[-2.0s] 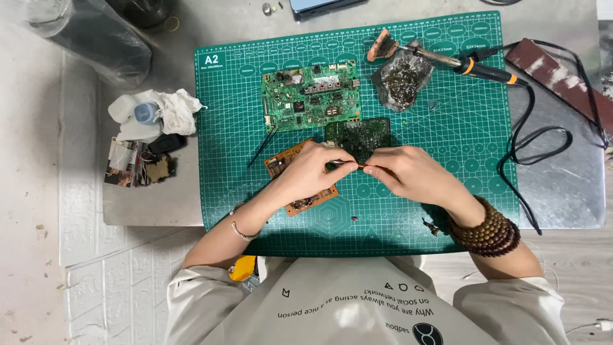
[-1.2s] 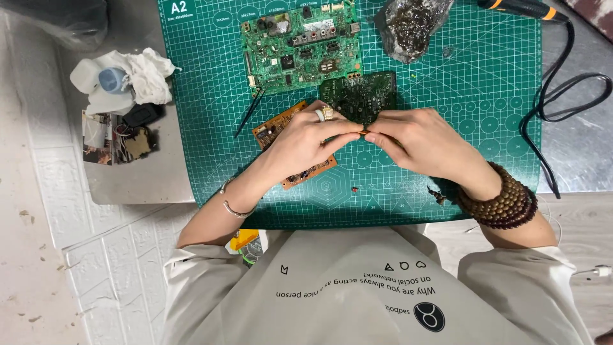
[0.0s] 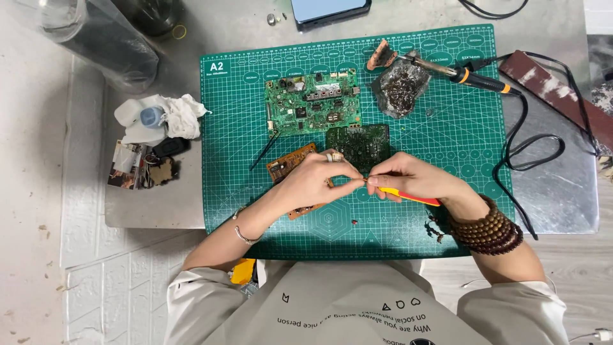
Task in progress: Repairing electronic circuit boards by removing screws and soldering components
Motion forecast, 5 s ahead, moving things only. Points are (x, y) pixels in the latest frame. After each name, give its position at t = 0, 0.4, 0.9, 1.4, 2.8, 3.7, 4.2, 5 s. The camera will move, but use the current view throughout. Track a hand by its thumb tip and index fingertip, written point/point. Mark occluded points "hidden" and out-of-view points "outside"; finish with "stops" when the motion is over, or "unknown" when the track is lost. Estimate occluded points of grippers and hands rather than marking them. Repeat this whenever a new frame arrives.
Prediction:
yellow and red handled screwdriver: (393, 192) (382, 176) (379, 180) (383, 184) (383, 176) stops
left hand: (359, 185)/(363, 184) (357, 174)/(363, 169) (356, 180)/(360, 175) (360, 188)/(362, 183) (358, 178)/(360, 174) (357, 175)/(356, 174) stops

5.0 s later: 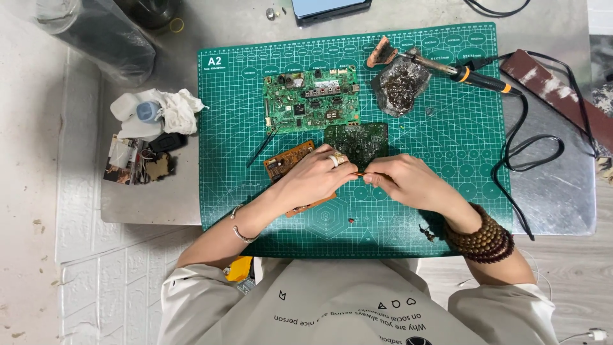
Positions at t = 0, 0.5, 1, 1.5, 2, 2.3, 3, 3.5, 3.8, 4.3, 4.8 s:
yellow and red handled screwdriver: (380, 176) (380, 176) (393, 194) (387, 189) (379, 178) (379, 176) (377, 175) (377, 176) (377, 176) (381, 175) (382, 179)
left hand: (356, 177)/(353, 173) (357, 178)/(356, 173) (356, 184)/(358, 181) (356, 179)/(361, 178) (354, 176)/(361, 173) (352, 174)/(356, 170) (349, 173)/(356, 172) (349, 171)/(356, 170) (350, 172)/(358, 170) (352, 174)/(363, 173) (354, 180)/(365, 177)
right hand: (370, 176)/(377, 190) (366, 175)/(375, 193) (370, 186)/(372, 204) (370, 181)/(364, 198) (364, 177)/(366, 193) (362, 177)/(368, 192) (365, 173)/(373, 187) (364, 172)/(373, 187) (365, 172)/(371, 188) (364, 175)/(369, 190) (365, 179)/(365, 193)

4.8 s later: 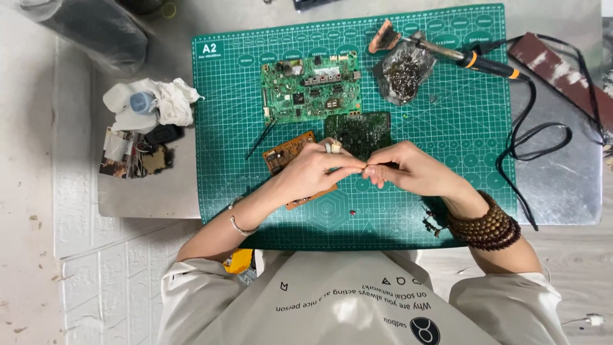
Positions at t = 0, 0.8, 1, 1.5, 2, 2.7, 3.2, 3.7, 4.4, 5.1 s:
yellow and red handled screwdriver: (385, 170) (390, 188) (388, 186) (377, 170) (378, 170) (380, 174) (376, 170) (382, 163) (384, 159) (382, 164)
small copper wire coil: (365, 167) (367, 180) (365, 176) (362, 167) (359, 166) (361, 170) (360, 166) (359, 159) (357, 157) (358, 163)
left hand: (356, 171)/(367, 169) (357, 186)/(364, 185) (355, 181)/(361, 179) (352, 169)/(359, 168) (352, 171)/(360, 168) (353, 173)/(362, 169) (352, 167)/(356, 165) (350, 159)/(356, 152) (349, 159)/(354, 156) (351, 165)/(353, 160)
right hand: (368, 170)/(367, 184) (369, 182)/(359, 192) (367, 178)/(360, 179) (364, 172)/(365, 166) (362, 168)/(359, 169) (365, 173)/(356, 180) (364, 168)/(353, 171) (366, 162)/(358, 161) (367, 158)/(364, 158) (366, 166)/(360, 168)

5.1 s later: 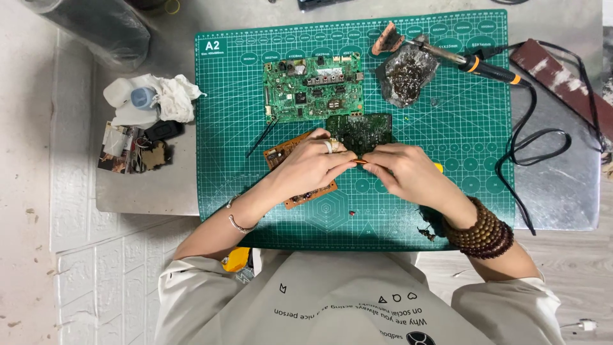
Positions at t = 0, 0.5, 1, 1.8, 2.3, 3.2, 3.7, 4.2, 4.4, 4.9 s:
yellow and red handled screwdriver: (384, 164) (384, 165) (385, 165) (382, 166) (385, 166) (384, 166) (389, 187) (387, 168) stops
small copper wire coil: (360, 162) (362, 164) (360, 163) (356, 162) (361, 163) (362, 162) (371, 178) (365, 165) stops
left hand: (353, 164)/(355, 159) (353, 166)/(358, 159) (352, 166)/(357, 160) (351, 168)/(354, 162) (354, 168)/(360, 163) (356, 163)/(363, 159) (360, 184)/(368, 180) (360, 169)/(367, 165) (356, 165)/(363, 164) (354, 166)/(354, 172)
right hand: (368, 165)/(362, 167) (366, 166)/(364, 175) (368, 167)/(367, 171) (361, 164)/(365, 166) (365, 164)/(373, 176) (365, 160)/(367, 169) (372, 180)/(381, 199) (368, 167)/(373, 177) (368, 164)/(368, 168) (367, 159)/(371, 163)

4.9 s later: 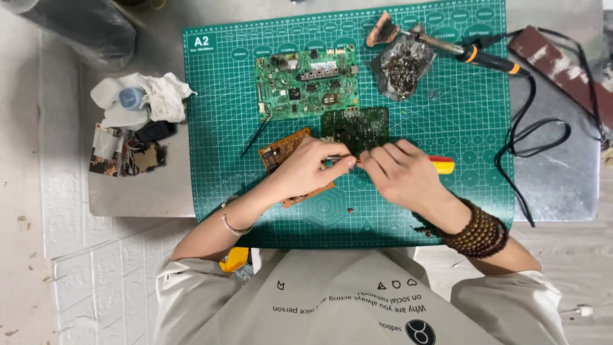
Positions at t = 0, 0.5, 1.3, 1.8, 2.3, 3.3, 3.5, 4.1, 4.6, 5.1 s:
yellow and red handled screwdriver: (388, 162) (384, 163) (384, 179) (381, 172) (380, 174) (381, 169) (383, 172) (386, 176) (387, 180) (382, 171)
small copper wire coil: (358, 160) (357, 160) (363, 173) (360, 168) (358, 169) (357, 165) (359, 167) (361, 170) (363, 173) (360, 168)
left hand: (351, 163)/(352, 170) (350, 164)/(356, 164) (356, 178)/(361, 172) (355, 172)/(361, 169) (353, 172)/(357, 169) (350, 168)/(354, 164) (354, 171)/(358, 165) stops
right hand: (365, 156)/(368, 160) (361, 157)/(365, 161) (366, 175)/(380, 192) (362, 168)/(376, 186) (361, 169)/(371, 187) (365, 167)/(362, 175) (365, 170)/(367, 182) (366, 171)/(368, 188) (367, 175)/(364, 191) (363, 170)/(367, 178)

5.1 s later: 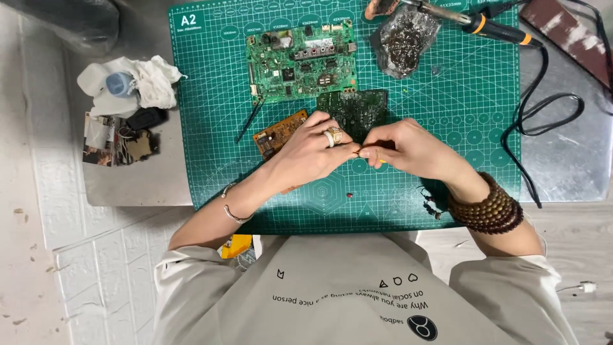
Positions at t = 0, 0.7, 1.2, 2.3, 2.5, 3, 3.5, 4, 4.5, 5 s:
yellow and red handled screwdriver: (381, 154) (377, 151) (379, 147) (383, 145) (384, 142) (386, 141) (384, 153) (385, 156) (383, 153) (383, 150)
left hand: (354, 155)/(355, 151) (349, 147)/(350, 144) (351, 147)/(350, 144) (352, 153)/(359, 149) (353, 146)/(362, 136) (351, 147)/(359, 142) (345, 155)/(353, 150) (354, 162)/(358, 157) (351, 157)/(359, 152) (355, 153)/(364, 146)
right hand: (361, 154)/(366, 162) (360, 155)/(359, 150) (360, 145)/(359, 147) (362, 148)/(357, 155) (362, 145)/(355, 144) (358, 142)/(357, 142) (362, 161)/(363, 171) (364, 163)/(362, 175) (362, 156)/(368, 168) (363, 153)/(369, 166)

